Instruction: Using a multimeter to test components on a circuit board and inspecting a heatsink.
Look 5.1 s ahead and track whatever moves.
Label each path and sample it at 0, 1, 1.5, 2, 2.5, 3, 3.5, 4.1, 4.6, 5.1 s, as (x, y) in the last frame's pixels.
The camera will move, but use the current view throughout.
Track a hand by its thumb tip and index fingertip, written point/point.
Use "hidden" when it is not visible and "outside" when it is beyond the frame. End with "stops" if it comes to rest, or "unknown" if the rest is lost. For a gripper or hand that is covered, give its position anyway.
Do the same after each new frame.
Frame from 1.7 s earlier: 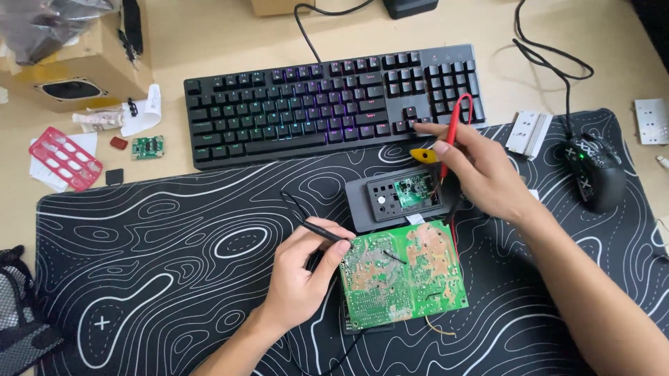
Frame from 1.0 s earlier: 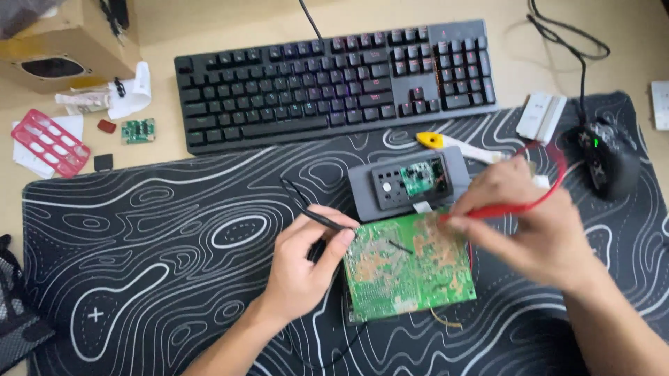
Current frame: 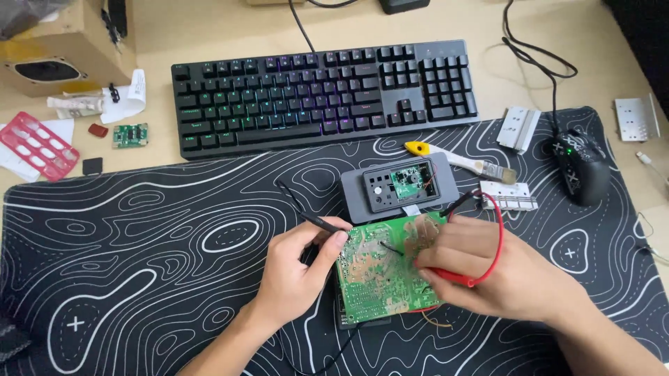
red multimeter probe: (447, 276) (434, 279) (458, 250) (475, 240) (512, 209) (496, 197) (492, 197) (502, 184) (493, 185) (488, 197)
black tweezers: (457, 204) (457, 204) (457, 204) (457, 204) (457, 204) (452, 199) (451, 195) (460, 189) (453, 188) (443, 201)
right hand: (419, 273)/(420, 268) (409, 282)/(405, 279) (432, 257)/(428, 253) (450, 245)/(445, 239) (477, 207)/(471, 200) (459, 221)/(464, 208) (455, 221)/(459, 208) (469, 203)/(470, 196) (464, 203)/(465, 196) (455, 223)/(456, 210)

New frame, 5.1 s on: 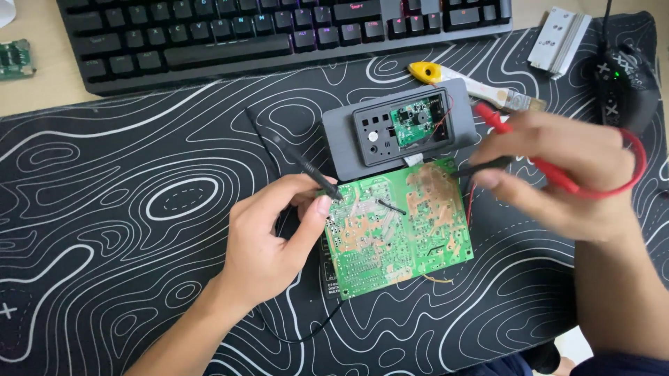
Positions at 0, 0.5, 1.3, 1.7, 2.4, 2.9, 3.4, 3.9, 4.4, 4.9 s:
red multimeter probe: (526, 147) (427, 207) (414, 213) (405, 205) (367, 228) (384, 209) (390, 214) (393, 199) stops
black tweezers: (481, 167) (387, 228) (371, 228) (365, 223) hidden hidden hidden (361, 216) stops
right hand: (476, 182)/(477, 163) (396, 238)/(386, 219) (389, 232)/(375, 219) (392, 214)/(372, 209) (367, 231)/(348, 225) (379, 231)/(360, 216) (375, 221)/(358, 215) (383, 205)/(370, 203) stops

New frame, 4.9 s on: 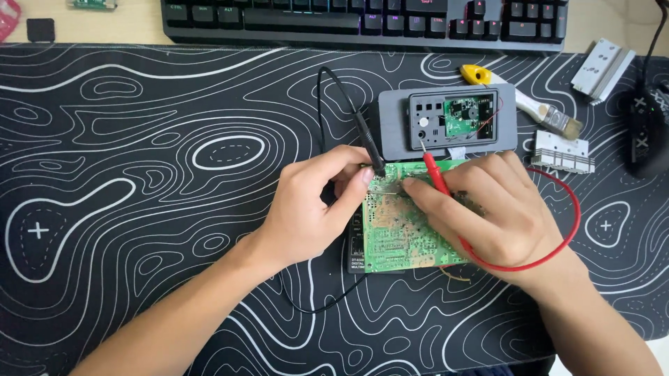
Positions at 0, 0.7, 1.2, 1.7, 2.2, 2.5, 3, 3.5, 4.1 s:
red multimeter probe: (439, 182) (559, 174) (538, 161) (531, 159) (531, 160) (532, 161) (535, 155) stops
black tweezers: (402, 194) (423, 193) stops
right hand: (425, 188)/(413, 182) (529, 167)/(527, 166) (514, 163)/(510, 159) (514, 159)/(499, 161) (516, 157)/(500, 161) (517, 157)/(503, 167) (521, 151)/(505, 152) (520, 153)/(502, 156) (519, 150)/(500, 155)

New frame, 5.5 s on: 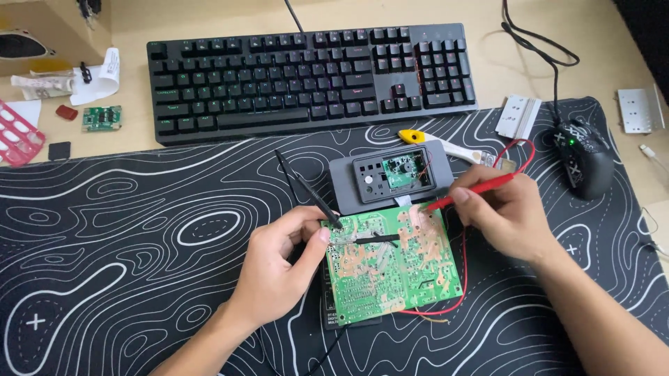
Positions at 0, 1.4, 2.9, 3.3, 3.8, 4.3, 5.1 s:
red multimeter probe: (469, 192) (463, 190) (460, 194) (461, 194) (463, 190) (457, 198) (453, 202)
right hand: (456, 191)/(455, 212) (448, 194)/(451, 215) (443, 198)/(444, 213) (443, 197)/(447, 213) (447, 192)/(451, 211) (439, 203)/(440, 219) (434, 204)/(433, 217)

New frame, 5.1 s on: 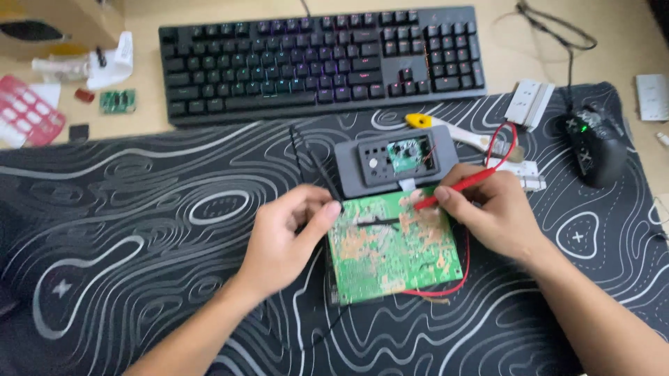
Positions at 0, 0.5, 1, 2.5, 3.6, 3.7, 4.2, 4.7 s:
red multimeter probe: (456, 188) (468, 184) (465, 183) (464, 182) (464, 188) (462, 191) (462, 190) (469, 184)
left hand: (334, 206)/(335, 203) (338, 181)/(334, 208) (342, 195)/(348, 194) stops
right hand: (437, 189)/(436, 202) (450, 181)/(446, 188) (447, 179)/(440, 188) (443, 183)/(443, 186) (445, 185)/(439, 190) (440, 190)/(437, 194) (439, 190)/(435, 194) (449, 180)/(442, 186)

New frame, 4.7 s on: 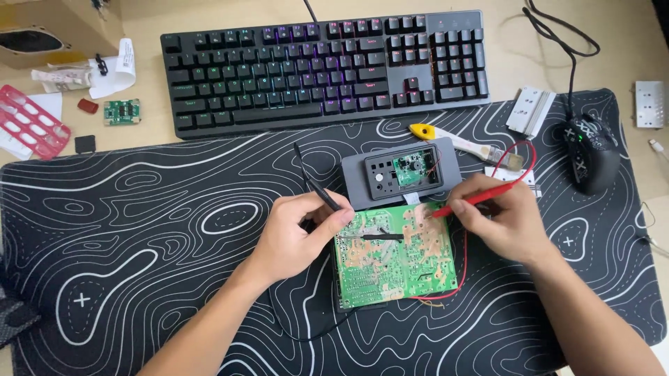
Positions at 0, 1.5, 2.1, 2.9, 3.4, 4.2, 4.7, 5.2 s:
red multimeter probe: (473, 201) (461, 226) (466, 222) (461, 235) (450, 253) (456, 242) (459, 235) (454, 246)
left hand: (349, 212)/(356, 208) (348, 214)/(350, 221) (347, 214)/(348, 223) (343, 212)/(347, 223) (344, 212)/(346, 223) (346, 213)/(347, 224) (347, 213)/(351, 217) (347, 213)/(351, 218)
right hand: (454, 198)/(446, 200) (444, 234)/(436, 234) (447, 231)/(438, 231) (445, 242)/(432, 241) (432, 268)/(417, 263) (437, 259)/(421, 251) (438, 250)/(423, 241) (435, 258)/(427, 257)

